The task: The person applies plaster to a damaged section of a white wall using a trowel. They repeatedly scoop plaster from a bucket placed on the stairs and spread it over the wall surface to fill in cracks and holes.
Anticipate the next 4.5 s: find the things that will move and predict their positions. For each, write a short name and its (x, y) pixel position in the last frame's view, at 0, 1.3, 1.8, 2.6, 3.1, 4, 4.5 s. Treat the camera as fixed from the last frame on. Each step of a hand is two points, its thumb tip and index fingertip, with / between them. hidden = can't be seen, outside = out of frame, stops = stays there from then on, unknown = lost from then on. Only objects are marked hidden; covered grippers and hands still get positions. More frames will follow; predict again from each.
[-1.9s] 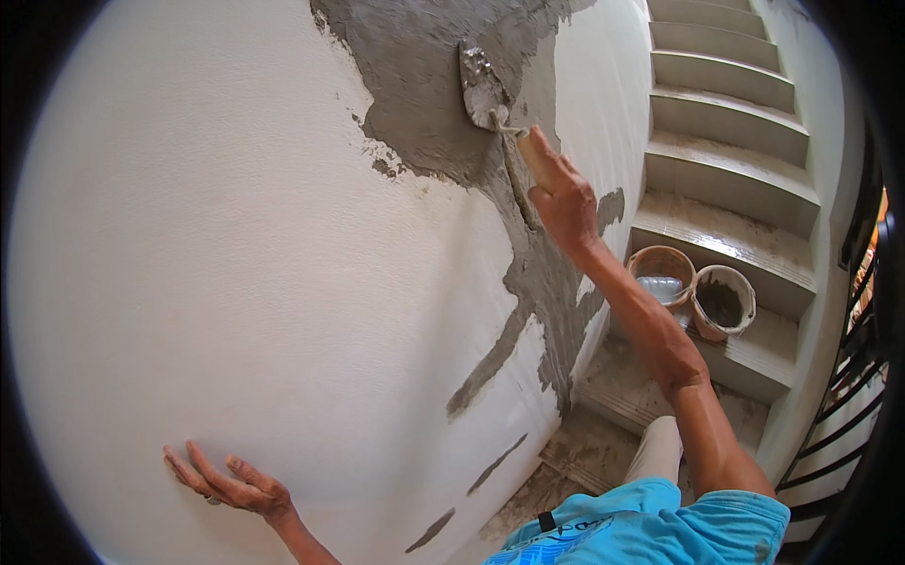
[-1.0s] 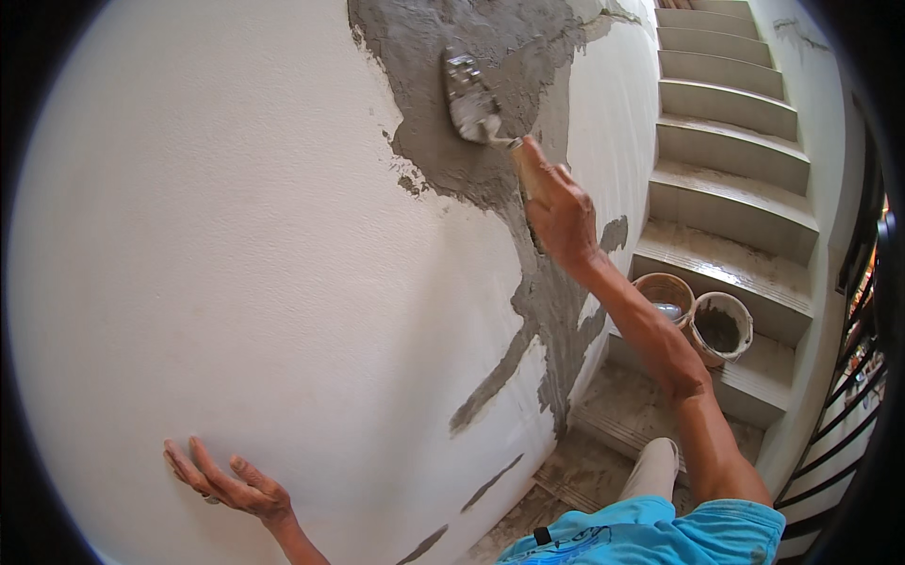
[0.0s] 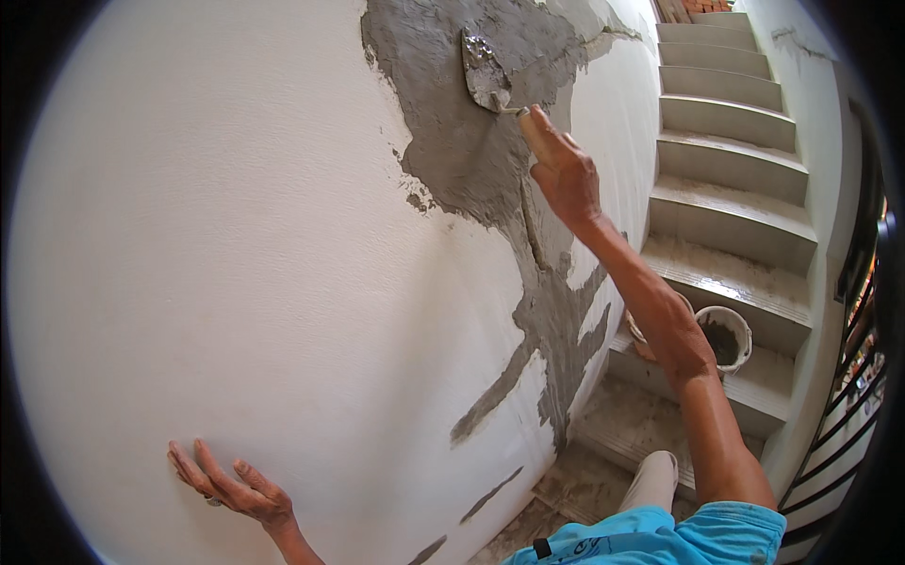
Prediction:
metal trowel with wooden handle: (496, 93) (465, 168) (460, 146) (489, 223) (493, 246) (535, 293) (680, 371)
left hand: (234, 464)/(195, 439) (234, 465)/(196, 441) (234, 466)/(195, 440) (231, 465)/(193, 439) (231, 464)/(193, 439) (230, 462)/(193, 437) (271, 482)/(221, 459)
right hand: (545, 170)/(536, 112) (550, 204)/(524, 154) (547, 193)/(521, 148) (543, 290)/(532, 246) (547, 312)/(537, 271) (571, 358)/(568, 313) (686, 421)/(682, 407)

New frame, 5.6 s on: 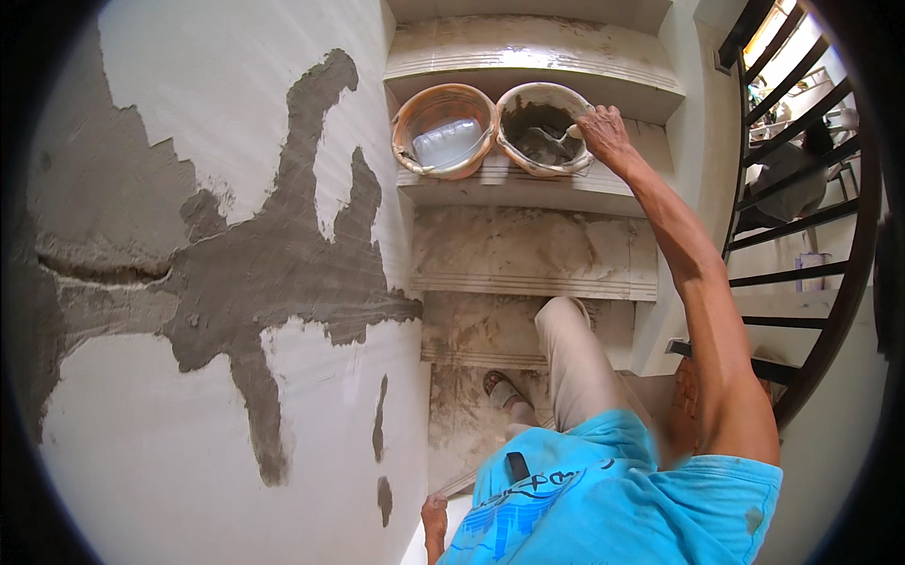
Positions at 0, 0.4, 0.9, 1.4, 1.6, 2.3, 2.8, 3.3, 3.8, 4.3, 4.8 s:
left hand: (444, 497)/(445, 495) (454, 494)/(456, 493) (453, 482)/(456, 480) (456, 481)/(454, 477) (456, 482)/(456, 478) (459, 456)/(457, 451) (459, 460)/(457, 456) (465, 466)/(464, 462) (464, 464)/(462, 461) (453, 463)/(451, 460) (444, 463)/(440, 457)
right hand: (587, 128)/(586, 129) (580, 116)/(584, 117) (583, 121)/(585, 122) (578, 123)/(578, 125) (580, 120)/(581, 122) (569, 105)/(571, 105) (571, 115)/(572, 115) (566, 119)/(569, 120) (591, 137)/(577, 133) (607, 164)/(592, 150) (593, 175)/(585, 168)

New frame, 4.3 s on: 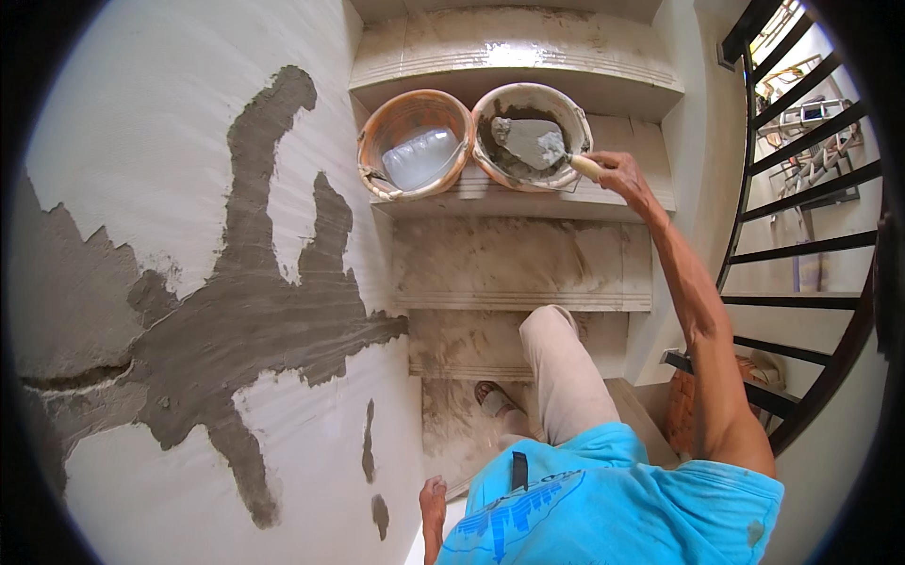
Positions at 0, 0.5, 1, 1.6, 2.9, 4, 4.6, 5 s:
metal trowel with wooden handle: (546, 147) (551, 140) (516, 181) (235, 346) (174, 375) (171, 424) (137, 389) (133, 384)
left hand: (443, 483)/(441, 478) (434, 482)/(430, 476) (378, 500)/(363, 484) unknown
right hand: (599, 177)/(583, 161) (583, 189)/(575, 180) (551, 263)/(536, 235) (348, 435)/(298, 367) (289, 421)/(220, 410) (275, 464)/(210, 448) (244, 435)/(171, 398) (253, 419)/(176, 419)

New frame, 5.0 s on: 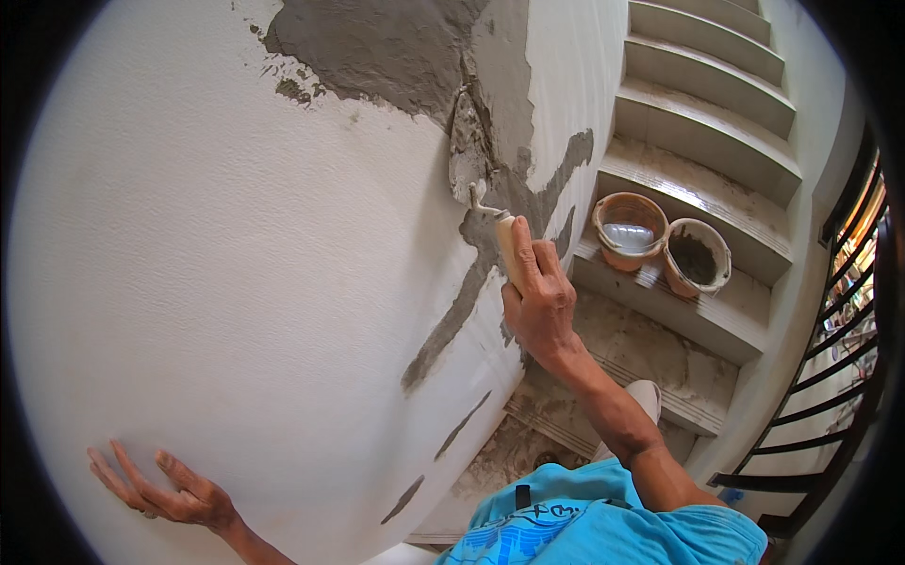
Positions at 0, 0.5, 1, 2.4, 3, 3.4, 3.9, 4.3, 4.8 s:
metal trowel with wooden handle: (474, 181) (477, 162) (487, 190) (485, 234) (481, 225) (456, 194) (448, 146) (474, 235) (669, 268)
right hand: (521, 280)/(519, 217) (527, 260)/(529, 201) (535, 273)/(535, 220) (539, 296)/(532, 254) (537, 290)/(532, 245) (510, 276)/(508, 224) (497, 242)/(497, 183) (529, 314)/(529, 260) (679, 335)/(687, 307)

